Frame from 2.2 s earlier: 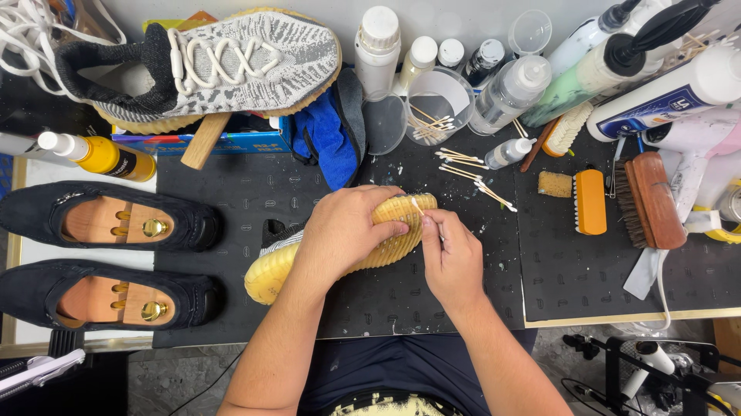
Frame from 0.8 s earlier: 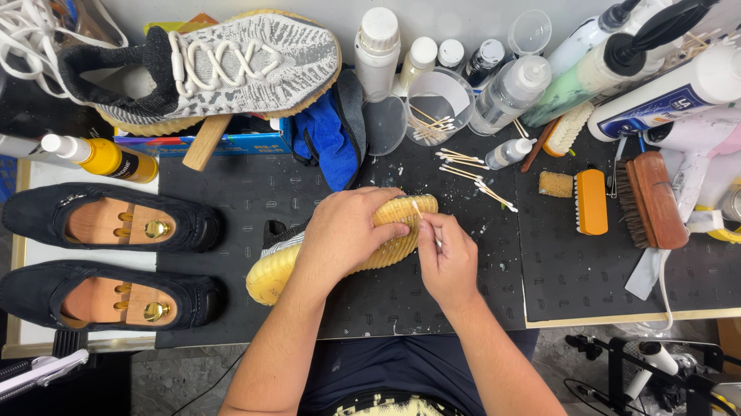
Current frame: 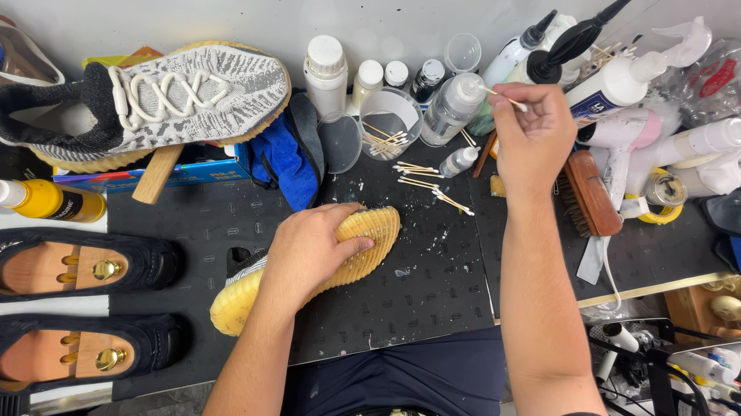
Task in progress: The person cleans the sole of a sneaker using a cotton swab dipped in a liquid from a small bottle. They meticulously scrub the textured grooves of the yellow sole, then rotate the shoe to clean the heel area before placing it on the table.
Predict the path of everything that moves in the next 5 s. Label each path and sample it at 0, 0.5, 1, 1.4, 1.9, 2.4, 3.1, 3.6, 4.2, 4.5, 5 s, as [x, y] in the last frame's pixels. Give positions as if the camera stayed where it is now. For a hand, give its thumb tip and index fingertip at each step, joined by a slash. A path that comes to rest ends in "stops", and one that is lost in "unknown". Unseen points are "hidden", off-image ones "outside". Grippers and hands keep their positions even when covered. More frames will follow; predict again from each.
wooden cotton swab: [501, 97] [499, 106] [384, 230] [382, 233] [382, 230] [382, 231] [382, 231] [379, 233] [385, 228] [378, 232] [377, 229]
left hand: [372, 243]/[358, 207] [370, 242]/[357, 207] [359, 244]/[339, 217] [360, 245]/[337, 218] [360, 246]/[337, 219] [360, 246]/[337, 219] [358, 245]/[336, 219] [358, 245]/[335, 219] [358, 244]/[336, 219] [356, 242]/[339, 213] [359, 241]/[346, 211]
right hand: [499, 96]/[508, 94] [498, 105]/[504, 112] [388, 233]/[388, 230] [379, 235]/[380, 231] [378, 232]/[377, 228] [377, 231]/[377, 228] [376, 229]/[378, 227] [373, 233]/[375, 230] [380, 229]/[380, 224] [374, 233]/[374, 229] [372, 230]/[373, 227]

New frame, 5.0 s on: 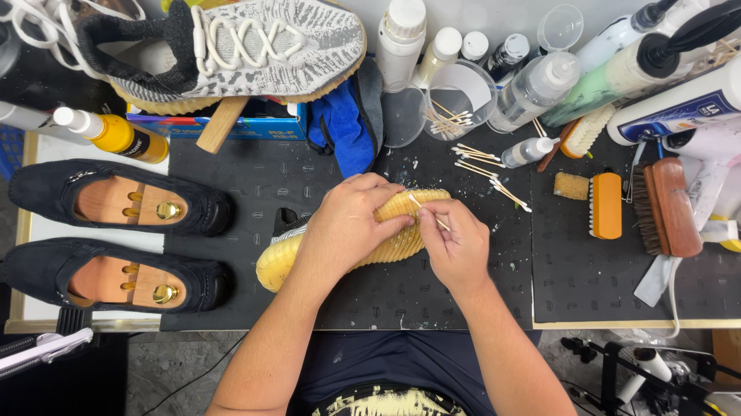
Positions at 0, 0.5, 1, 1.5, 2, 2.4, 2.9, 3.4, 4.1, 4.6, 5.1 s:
wooden cotton swab: [430, 213] [431, 217] [425, 213] [416, 211] [419, 213] [424, 215] [480, 199] [480, 170] [451, 173] [480, 166] [480, 166]
pair of wooden cotton swabs: [511, 194] [511, 194] [511, 194] [511, 194] [511, 194] [511, 194] hidden hidden hidden [514, 192] [495, 199]
right hand: [424, 214]/[425, 211] [426, 214]/[427, 211] [422, 212]/[422, 208] [417, 211]/[417, 211] [418, 213]/[415, 213] [421, 214]/[419, 214] [477, 199]/[479, 196] [490, 183]/[495, 170] [461, 178]/[464, 172] [513, 201]/[520, 191] [504, 209]/[506, 203]

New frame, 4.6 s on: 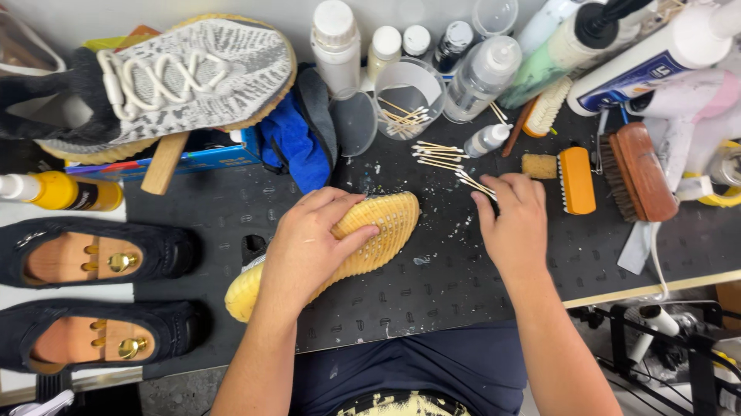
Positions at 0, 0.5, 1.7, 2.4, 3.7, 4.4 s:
wooden cotton swab: hidden [462, 197] [516, 123] [397, 226] [383, 215] [384, 211]
pair of wooden cotton swabs: [477, 185] [459, 195] [463, 200] stops
left hand: [375, 231]/[361, 199] [373, 230]/[359, 196] [372, 246]/[360, 203] stops
right hand: [478, 195]/[483, 183] [470, 204]/[471, 198] [511, 112]/[515, 116] [392, 224]/[392, 221] [373, 214]/[374, 210] [377, 210]/[378, 207]

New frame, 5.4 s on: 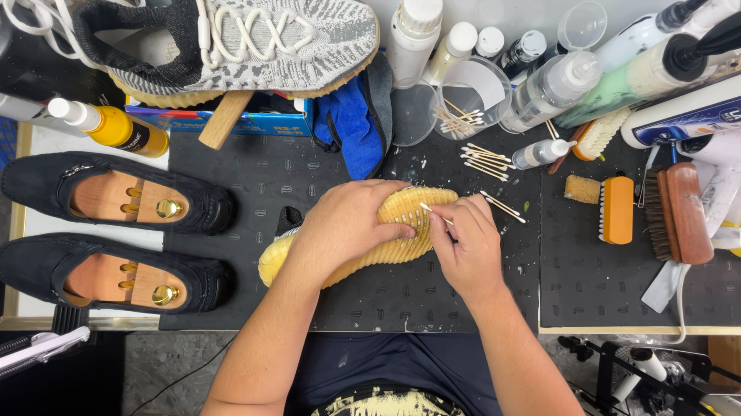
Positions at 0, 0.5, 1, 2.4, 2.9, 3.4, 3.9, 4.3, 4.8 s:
wooden cotton swab: [438, 215] [437, 205] [424, 202] [435, 206] [425, 208] [424, 204] [427, 211] [425, 210] [420, 208]
right hand: [432, 215]/[432, 210] [431, 206]/[434, 203] [420, 206]/[421, 202] [428, 205]/[428, 198] [421, 208]/[421, 205] [421, 207]/[421, 202] [421, 210]/[422, 207] [421, 210]/[420, 205] [415, 208]/[416, 203]

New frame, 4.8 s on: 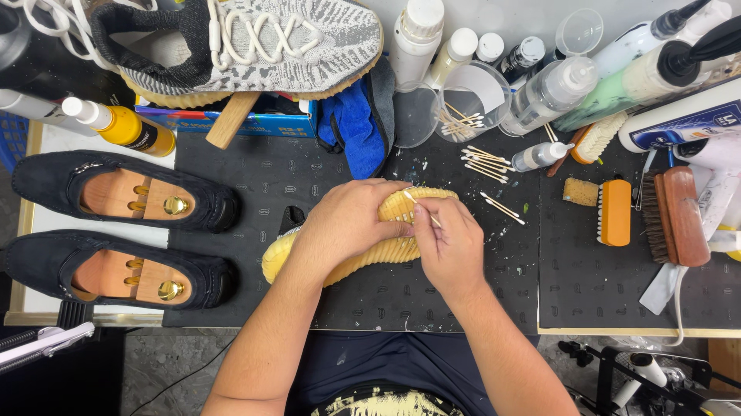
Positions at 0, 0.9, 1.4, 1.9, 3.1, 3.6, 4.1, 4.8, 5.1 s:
knit sneaker with yellow ribbed sole: [360, 233] [359, 234] [360, 233] [361, 231] [381, 222] stops
wooden cotton swab: [423, 209] [422, 213] [424, 212] [423, 211] [437, 219] [430, 211] [431, 209] [426, 210] [425, 207]
right hand: [417, 210]/[418, 205] [416, 214]/[415, 209] [419, 212]/[419, 208] [418, 211]/[418, 207] [431, 217]/[432, 212] [424, 208]/[428, 208] stops

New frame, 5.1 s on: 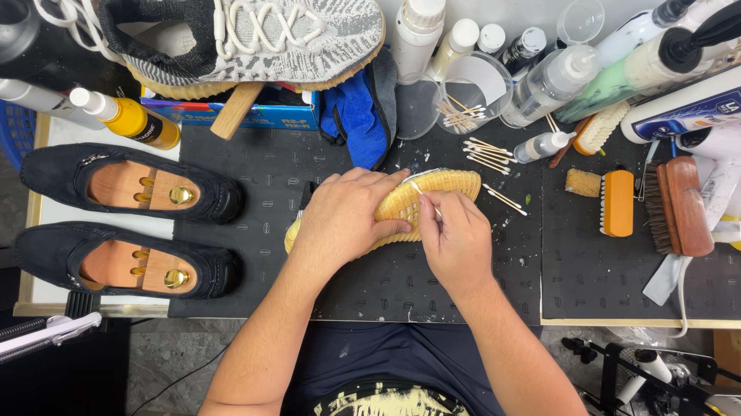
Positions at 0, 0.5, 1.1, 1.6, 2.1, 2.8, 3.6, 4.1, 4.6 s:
wooden cotton swab: [426, 199] [429, 205] [429, 206] [424, 207] [420, 201] [415, 205] [415, 209] [414, 201] [409, 211]
right hand: [422, 202]/[426, 200] [424, 205]/[428, 205] [425, 205]/[428, 207] [418, 206]/[422, 205] [414, 202]/[418, 203] [409, 206]/[413, 205] [410, 209]/[414, 209] [409, 201]/[413, 203] [403, 213]/[407, 213]

